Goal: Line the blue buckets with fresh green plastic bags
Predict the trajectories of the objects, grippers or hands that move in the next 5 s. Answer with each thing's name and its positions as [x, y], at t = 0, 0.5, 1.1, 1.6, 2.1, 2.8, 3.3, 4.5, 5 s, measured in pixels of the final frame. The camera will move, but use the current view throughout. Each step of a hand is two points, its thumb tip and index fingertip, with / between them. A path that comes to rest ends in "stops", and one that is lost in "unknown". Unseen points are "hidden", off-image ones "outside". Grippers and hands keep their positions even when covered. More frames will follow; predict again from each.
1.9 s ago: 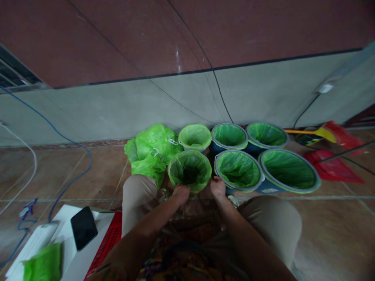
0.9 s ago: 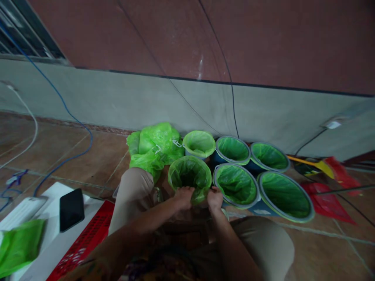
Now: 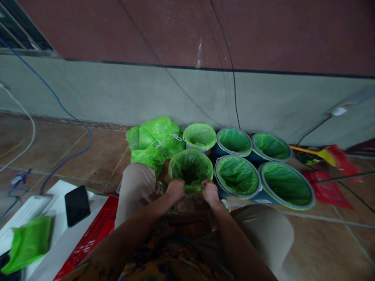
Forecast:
left hand: [181, 189]/[182, 189] [183, 189]/[187, 185] [191, 193]/[192, 192] [190, 193]/[191, 192] [190, 193]/[191, 192] [190, 193]/[191, 193] [188, 192]/[189, 193] [187, 188]/[189, 186] [185, 186]/[185, 188]
right hand: [206, 186]/[201, 186] [205, 183]/[201, 180] [200, 191]/[195, 190] [200, 191]/[196, 191] [205, 188]/[199, 185] [206, 185]/[209, 184] [204, 183]/[205, 188] [206, 178]/[207, 178] [201, 180]/[204, 178]

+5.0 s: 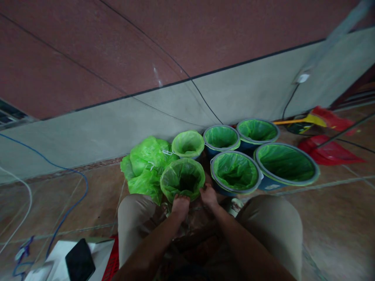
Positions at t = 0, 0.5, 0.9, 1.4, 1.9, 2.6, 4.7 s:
left hand: [187, 202]/[188, 203] [177, 205]/[179, 206] [183, 205]/[185, 193] [188, 211]/[191, 205] [193, 201]/[195, 202] [183, 206]/[184, 209] [167, 174]/[166, 174]
right hand: [201, 189]/[204, 186] [201, 194]/[204, 195] [203, 194]/[196, 191] [201, 198]/[197, 197] [206, 189]/[205, 184] [206, 192]/[206, 194] [205, 186]/[210, 186]

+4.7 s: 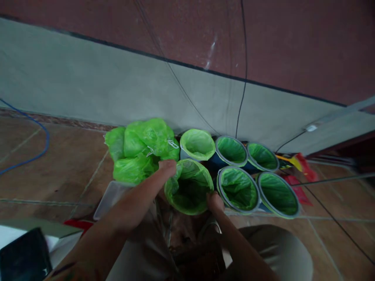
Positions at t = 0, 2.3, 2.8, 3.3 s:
left hand: [176, 171]/[173, 169] [184, 164]/[181, 164] [180, 166]/[181, 166] unknown
right hand: [210, 194]/[212, 195] [192, 162]/[190, 161] [192, 165]/[190, 164] [206, 177]/[207, 175]

